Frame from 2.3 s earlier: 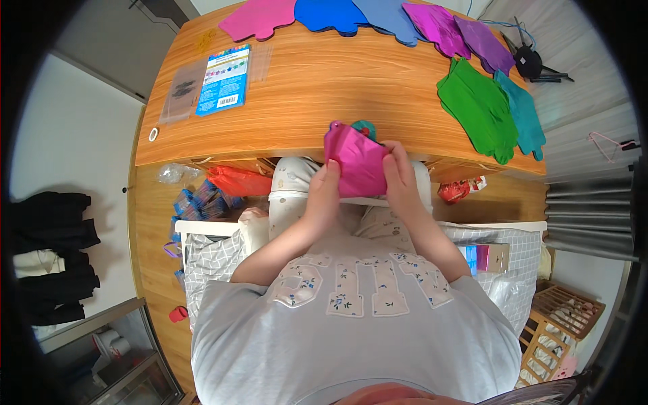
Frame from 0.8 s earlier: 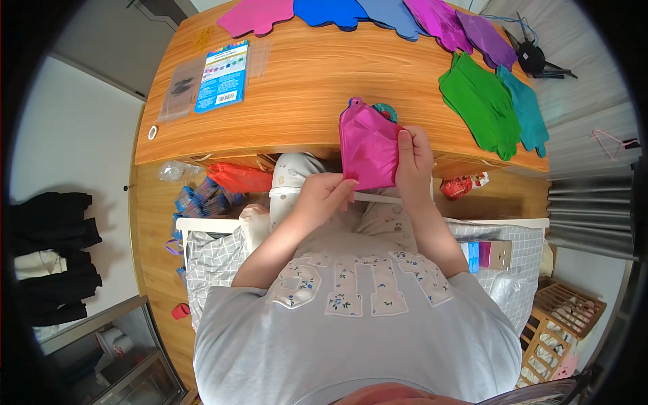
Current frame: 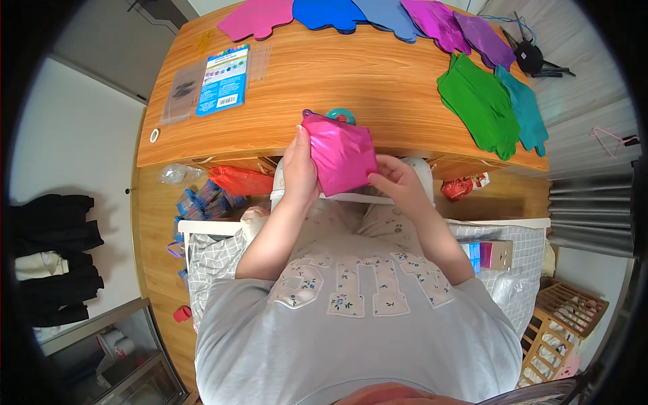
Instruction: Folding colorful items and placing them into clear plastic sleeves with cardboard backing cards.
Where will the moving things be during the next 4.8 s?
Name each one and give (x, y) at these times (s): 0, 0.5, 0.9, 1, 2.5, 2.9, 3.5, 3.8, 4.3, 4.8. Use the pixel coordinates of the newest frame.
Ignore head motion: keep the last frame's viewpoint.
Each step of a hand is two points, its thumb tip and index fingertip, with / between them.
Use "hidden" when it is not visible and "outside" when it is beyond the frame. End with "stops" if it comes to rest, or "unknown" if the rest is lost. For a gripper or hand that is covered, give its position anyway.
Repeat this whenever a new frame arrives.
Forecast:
stack of foil balloons, magenta outside: (339, 153) (340, 158) (347, 218) (371, 208) (362, 163) stops
left hand: (298, 127)/(325, 123) (284, 132)/(317, 115) (352, 181)/(380, 176) (352, 192)/(366, 179) (330, 157)/(335, 149) (329, 166)/(332, 151) (328, 162)/(328, 145) stops
right hand: (370, 171)/(363, 159) (375, 178)/(368, 173) (352, 220)/(333, 209) (351, 215)/(334, 200) (393, 158)/(388, 147) (393, 159)/(390, 146) (394, 164)/(392, 150) (394, 165)/(396, 147) (387, 167)/(392, 149) (387, 166)/(391, 146)

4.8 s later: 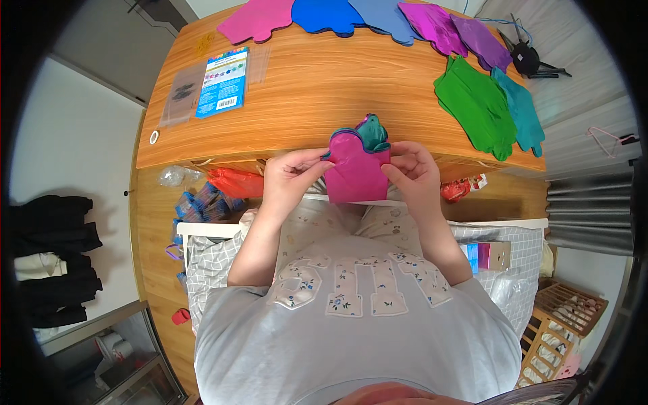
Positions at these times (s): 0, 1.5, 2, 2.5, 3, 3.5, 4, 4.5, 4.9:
stack of foil balloons, magenta outside: (357, 164) (359, 192) (357, 199) (354, 194) (364, 172) (367, 122) (366, 118) (374, 122) (376, 123)
left hand: (326, 166)/(327, 149) (323, 174)/(327, 163) (323, 173)/(327, 163) (321, 171)/(327, 165) (331, 167)/(339, 152) (330, 141)/(345, 130) (328, 130)/(350, 118) (382, 129)/(394, 102) (384, 141)/(395, 101)
right hand: (386, 167)/(390, 147) (391, 171)/(389, 160) (397, 178)/(389, 173) (385, 181)/(386, 168) (398, 174)/(399, 163) (400, 153)/(392, 146) (392, 150)/(384, 142) (394, 152)/(389, 141) (397, 154)/(395, 141)

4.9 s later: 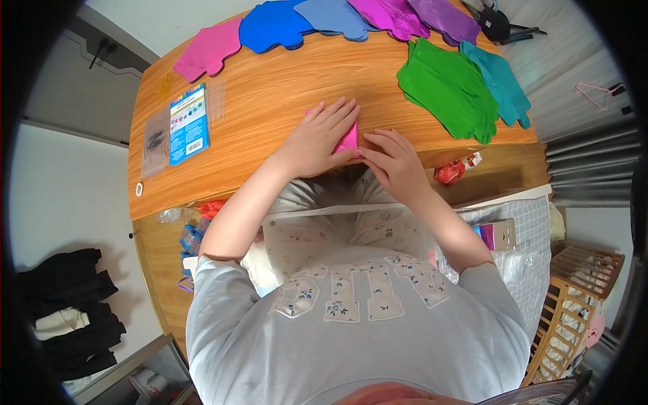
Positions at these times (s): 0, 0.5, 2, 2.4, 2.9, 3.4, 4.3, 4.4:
stack of foil balloons, magenta outside: (342, 135) (341, 134) (320, 162) (322, 197) (331, 197) (348, 193) (297, 40) (297, 36)
blue and brown cardboard backing card: (188, 124) (188, 124) (188, 124) (188, 124) (188, 124) (188, 126) (284, 44) (285, 43)
left hand: (354, 151)/(357, 107) (357, 160)/(358, 106) (304, 173)/(315, 168) (310, 207)/(313, 190) (221, 162)/(204, 143) (190, 162)/(188, 157) (231, 47)/(253, 35) (242, 44)/(267, 31)
right hand: (369, 162)/(365, 149) (368, 163)/(357, 145) (347, 192)/(339, 188) (327, 197)/(327, 158) (329, 204)/(328, 166) (346, 198)/(349, 162) (294, 39)/(303, 8) (295, 36)/(303, 11)

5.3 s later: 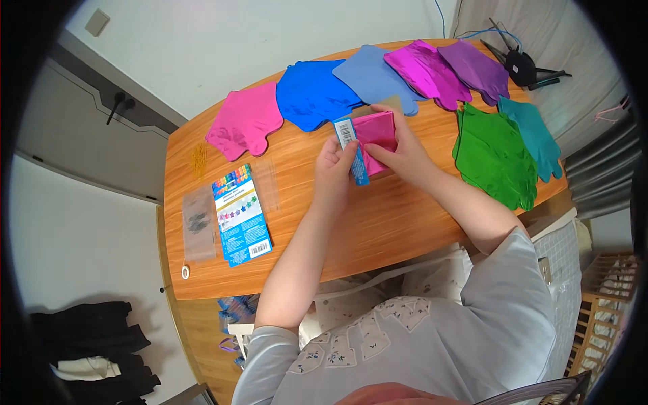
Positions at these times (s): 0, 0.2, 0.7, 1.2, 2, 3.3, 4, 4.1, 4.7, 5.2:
stack of foil balloons, magenta outside: (375, 142) (358, 130) (340, 121) (336, 110) (326, 112) (326, 151) (326, 146) (325, 145) (324, 146) (313, 188)
blue and brown cardboard backing card: (371, 140) (359, 124) (340, 111) (332, 103) (317, 103) (309, 140) (311, 134) (312, 132) (313, 135) (298, 176)
small white ribbon coil: (185, 272) (185, 272) (185, 272) (185, 272) (185, 272) (185, 272) (185, 272) (184, 270) (179, 258) (282, 203)
left hand: (352, 142)/(356, 132) (336, 137)/(337, 129) (305, 134)/(315, 122) (312, 135)/(319, 128) (331, 137)/(331, 130) (301, 166)/(296, 160) (222, 220)/(204, 216) (192, 251)/(176, 250) (183, 258)/(174, 250) (264, 204)/(263, 192)
right hand: (367, 146)/(373, 111) (369, 146)/(385, 114) (354, 152)/(347, 141) (362, 126)/(354, 116) (365, 120)/(358, 113) (347, 148)/(340, 147) (351, 144)/(346, 142) (348, 143)/(342, 141) (349, 143)/(343, 142) (338, 180)/(330, 180)

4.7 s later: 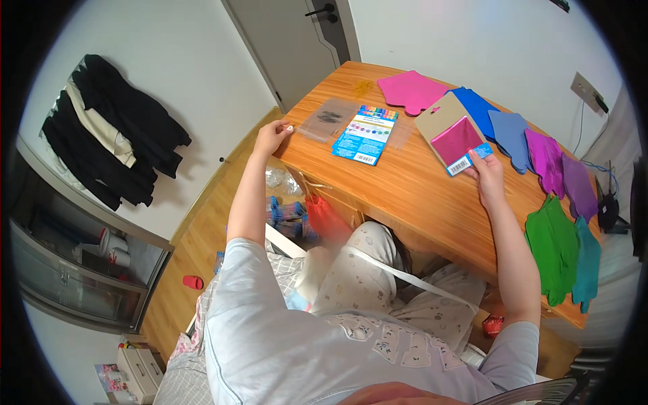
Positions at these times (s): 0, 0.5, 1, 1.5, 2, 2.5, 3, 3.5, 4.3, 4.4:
stack of foil balloons, magenta outside: (456, 141) (433, 154) (437, 152) (449, 139) (454, 142) (470, 132) (458, 134) (410, 155) (398, 184) (399, 180)
blue and brown cardboard backing card: (452, 133) (428, 144) (433, 137) (448, 134) (451, 135) (464, 122) (454, 126) (414, 150) (405, 187) (406, 184)
small white ribbon coil: (289, 129) (416, 133) hidden hidden hidden hidden hidden hidden hidden hidden
clear plastic sleeve: hidden hidden hidden hidden (331, 118) (396, 144) (450, 183) (469, 183) stops
left hand: (291, 131)/(289, 122) (404, 127)/(408, 122) (431, 137)/(436, 139) (365, 111)/(365, 107) (322, 131)/(318, 127) (390, 147)/(386, 136) (445, 171)/(441, 154) (396, 157)/(380, 133) (389, 170)/(395, 168) (391, 167)/(397, 165)
right hand: (472, 151)/(468, 149) (451, 162)/(445, 160) (453, 157)/(446, 154) (464, 148)/(461, 146) (468, 150)/(465, 147) (479, 146)/(478, 141) (466, 152)/(466, 149) (447, 174)/(446, 172) (442, 177)/(440, 170) (442, 177)/(440, 171)

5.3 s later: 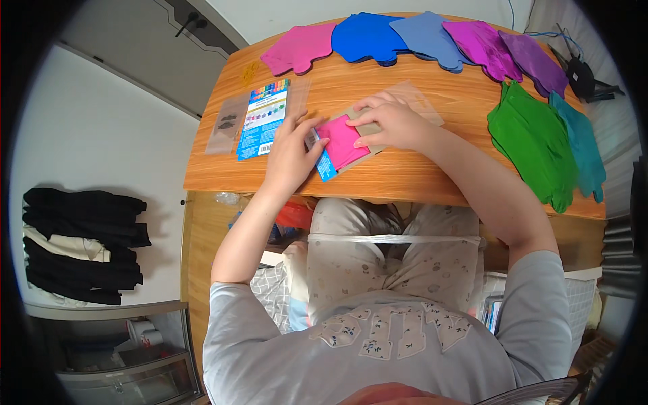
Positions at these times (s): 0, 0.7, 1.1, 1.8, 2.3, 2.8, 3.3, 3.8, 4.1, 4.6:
stack of foil balloons, magenta outside: (342, 142) (349, 142) (345, 142) (356, 133) (372, 133) (368, 128) (367, 128) (380, 126) stops
blue and brown cardboard backing card: (350, 138) (357, 135) (358, 133) (368, 128) (377, 127) (376, 126) (374, 125) (386, 122) stops
left hand: (324, 139)/(322, 121) (362, 158)/(342, 116) (356, 158)/(345, 115) unknown
right hand: (362, 144)/(352, 125) (374, 129)/(364, 116) (374, 133)/(367, 119) (376, 130)/(370, 121) (379, 137)/(364, 112) unknown

